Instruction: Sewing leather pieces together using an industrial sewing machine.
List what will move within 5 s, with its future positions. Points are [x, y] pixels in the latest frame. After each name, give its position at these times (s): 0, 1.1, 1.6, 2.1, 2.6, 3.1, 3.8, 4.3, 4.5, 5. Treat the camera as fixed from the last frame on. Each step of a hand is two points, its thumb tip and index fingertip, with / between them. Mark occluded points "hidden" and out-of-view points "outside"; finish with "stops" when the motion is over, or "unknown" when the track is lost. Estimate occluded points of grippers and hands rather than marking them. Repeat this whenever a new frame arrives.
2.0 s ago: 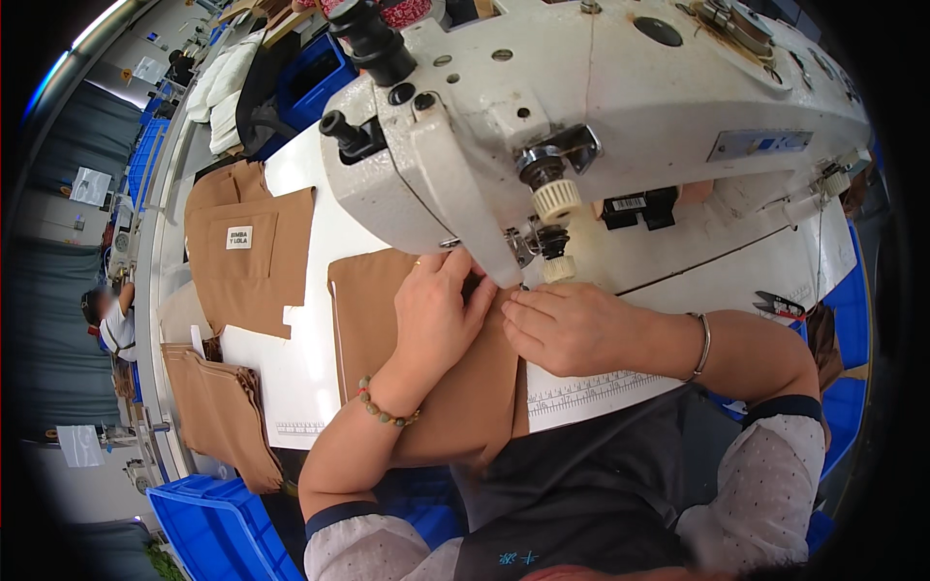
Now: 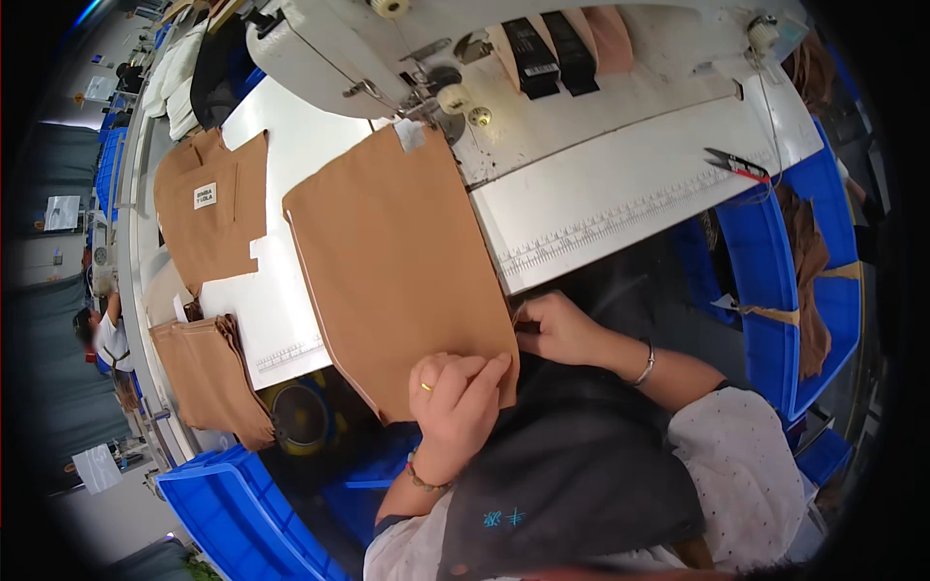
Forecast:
brown fabric bag lining: [400, 273] [413, 278] [410, 264] [408, 265] [402, 269] [389, 244] [375, 224] [362, 218] [359, 218] [322, 198]
left hand: [490, 375]/[499, 358] [509, 373]/[524, 365] [334, 374]/[346, 378] [354, 370]/[360, 372] [350, 357]/[349, 368] [327, 313]/[327, 326] [307, 251]/[296, 274] [298, 219]/[289, 238] [298, 203]/[292, 216] [419, 197]/[435, 161]
right hand: [506, 343]/[504, 333] [551, 373]/[552, 366] [547, 384]/[553, 374] [551, 385]/[556, 376] [546, 364]/[553, 352] [532, 319]/[533, 310] [493, 252]/[507, 246] [466, 202]/[475, 195] [467, 187]/[458, 176] [482, 173]/[470, 165]

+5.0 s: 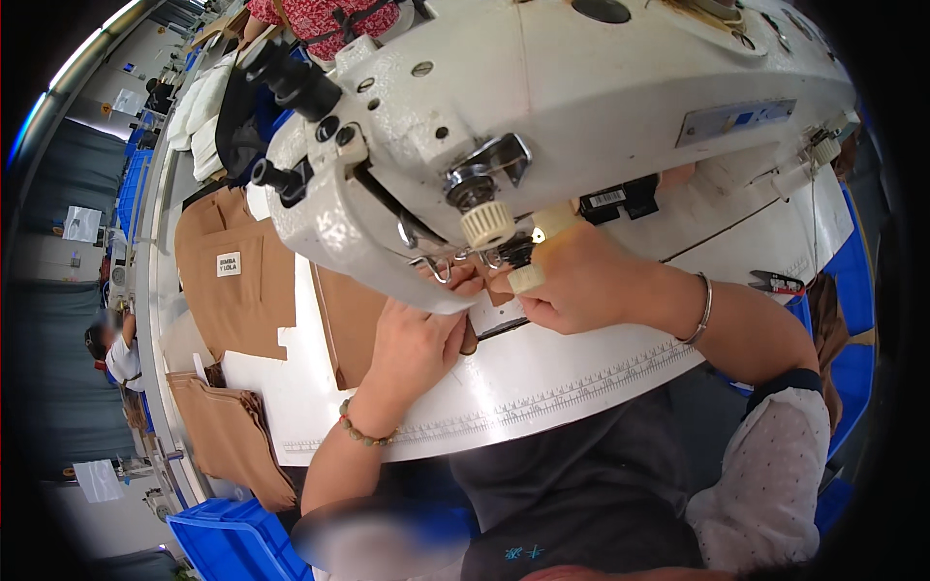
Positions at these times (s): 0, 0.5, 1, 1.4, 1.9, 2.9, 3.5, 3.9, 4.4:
brown fabric bag lining: [360, 312] [358, 298] [341, 286] [387, 301] [403, 351] [375, 343] [403, 369] [401, 364] [401, 360]
left hand: [461, 312]/[481, 279] [450, 302]/[477, 276] [426, 260]/[436, 254] [401, 272]/[392, 251] [393, 279]/[367, 263] [274, 233]/[273, 222] [465, 283]/[449, 286] [466, 267]/[444, 273] [463, 262]/[456, 243]
right hand: [530, 298]/[518, 290] [536, 297]/[525, 290] [527, 282]/[524, 275] [519, 320]/[516, 313] [523, 393]/[497, 362] [526, 396]/[503, 355] [519, 350]/[524, 341] [526, 352]/[526, 342] [535, 343]/[525, 331]

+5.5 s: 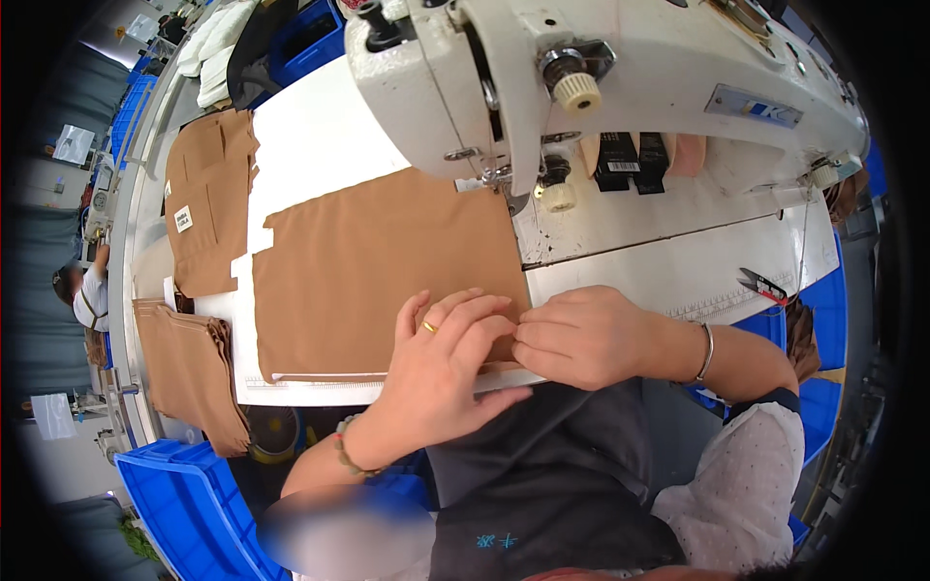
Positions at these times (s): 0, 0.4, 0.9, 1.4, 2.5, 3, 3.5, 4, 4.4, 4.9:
brown fabric bag lining: [389, 273] [385, 281] [390, 279] [392, 273] [370, 253] [349, 233] [329, 222] stops
left hand: [523, 389]/[512, 339] [495, 366]/[495, 370] [497, 371]/[495, 364] [503, 351]/[496, 337] [488, 280]/[485, 227] [474, 238]/[454, 208] [477, 248]/[466, 242] [479, 242]/[485, 237] [475, 252]/[485, 238] [478, 253]/[489, 238]
right hand: [539, 360]/[531, 348] [537, 368]/[528, 354] [544, 373]/[531, 361] [542, 372]/[531, 362] [533, 319]/[547, 315] [515, 268]/[528, 261] [521, 240]/[516, 234] [514, 235]/[513, 231] [530, 244]/[521, 237] [533, 245]/[513, 229]

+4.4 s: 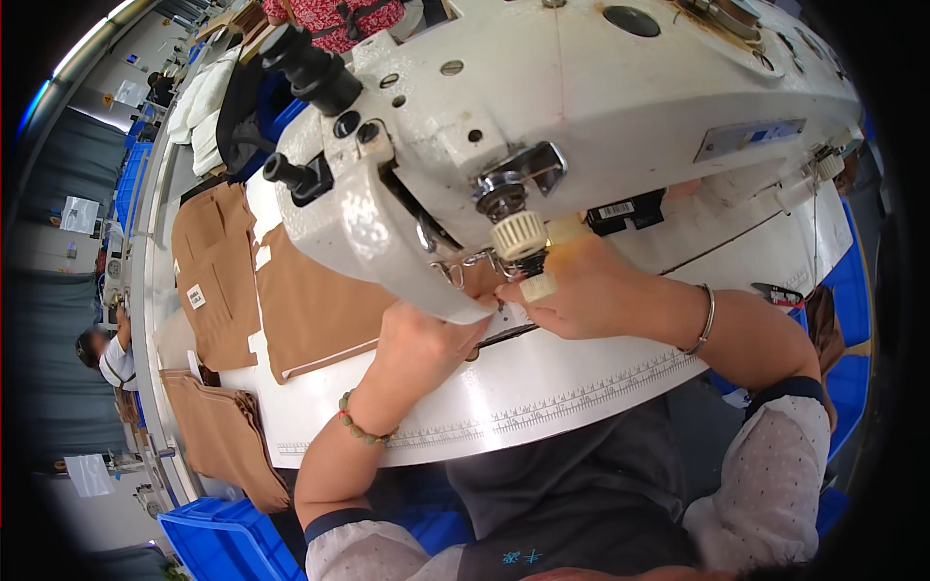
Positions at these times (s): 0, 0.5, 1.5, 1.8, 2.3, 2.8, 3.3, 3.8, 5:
brown fabric bag lining: [331, 308] [330, 307] [322, 288] [319, 285] [320, 270] [346, 355] [431, 436] [466, 428] [457, 500]
left hand: [477, 313]/[484, 299] [480, 314]/[488, 300] [455, 295]/[468, 279] [450, 282]/[467, 265] [456, 273]/[460, 260] [382, 373]/[362, 387] [366, 461]/[334, 462] [431, 390]/[414, 378] [397, 447]/[401, 444]
right hand: [530, 299]/[520, 294] [533, 300]/[510, 288] [536, 285]/[539, 274] [535, 282]/[531, 273] [534, 287]/[531, 277] [484, 428]/[464, 369] [561, 396]/[523, 386] [544, 462]/[532, 433] [512, 477]/[517, 450]

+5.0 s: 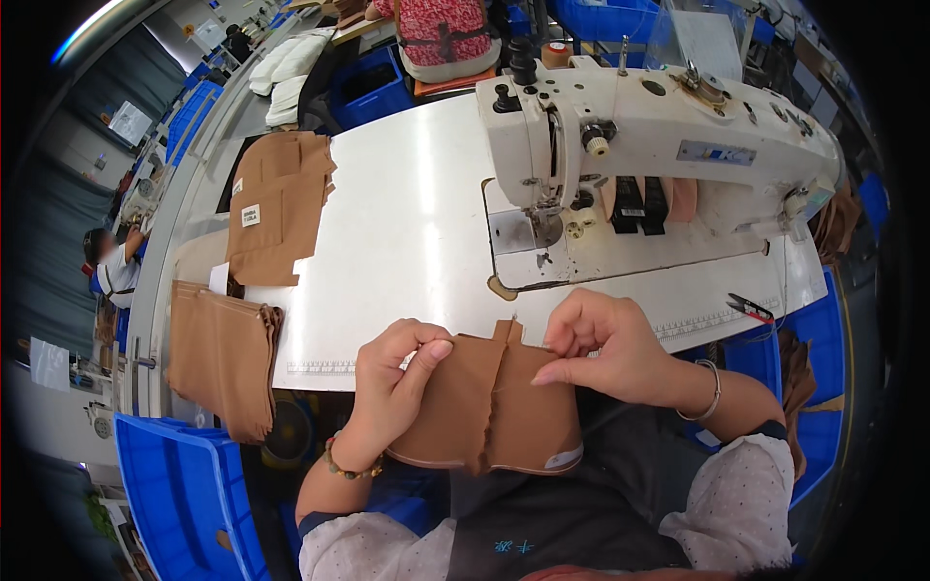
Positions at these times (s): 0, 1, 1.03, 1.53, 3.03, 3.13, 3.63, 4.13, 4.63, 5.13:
brown fabric bag lining: [487, 399] [438, 274] [442, 271] [455, 277] [444, 244] [447, 246] [438, 261] [426, 247] [415, 233] [433, 260]
left hand: [445, 342]/[445, 346] [501, 249]/[502, 248] [512, 249]/[513, 245] [511, 246]/[505, 238] [513, 274]/[524, 252] [513, 287]/[528, 265] [519, 289]/[533, 259] [511, 264]/[524, 237] [506, 231]/[499, 233] [438, 194]/[431, 181]
right hand: [542, 375]/[550, 348] [522, 341]/[530, 333] [529, 336]/[537, 328] [544, 331]/[551, 323] [551, 293]/[556, 286] [549, 300]/[553, 291] [555, 326]/[558, 302] [547, 296]/[554, 286] [545, 282]/[553, 275] [545, 281]/[547, 264]

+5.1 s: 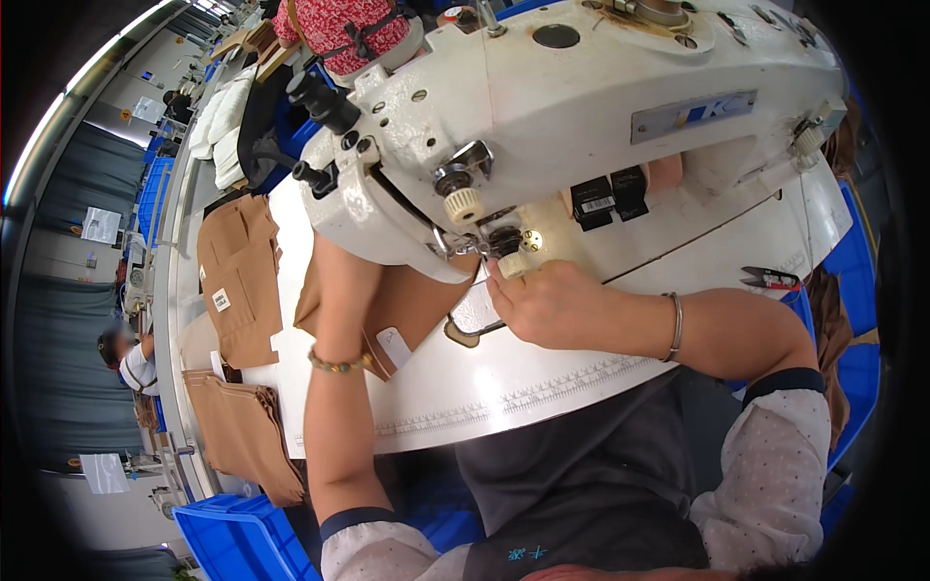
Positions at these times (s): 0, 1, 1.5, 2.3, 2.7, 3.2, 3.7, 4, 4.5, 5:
brown fabric bag lining: [395, 302] [381, 305] [399, 338] [435, 392] [441, 407] [441, 395] [444, 395] [309, 418] [418, 354] [419, 360]
left hand: [378, 231]/[367, 217] [428, 340]/[409, 324] [422, 385]/[408, 384] [396, 396]/[383, 396] [380, 400]/[355, 396] [393, 399]/[383, 387] [357, 386]/[359, 383] [217, 417]/[212, 407] [481, 277]/[477, 270] [468, 269]/[457, 260]
right hand: [515, 303]/[513, 282] [516, 300]/[502, 278] [464, 367]/[471, 346] [452, 375]/[458, 368] [474, 388]/[458, 360] [475, 387]/[478, 373] [464, 447]/[432, 443] [346, 522]/[326, 509] [516, 368]/[523, 358] [527, 358]/[535, 348]

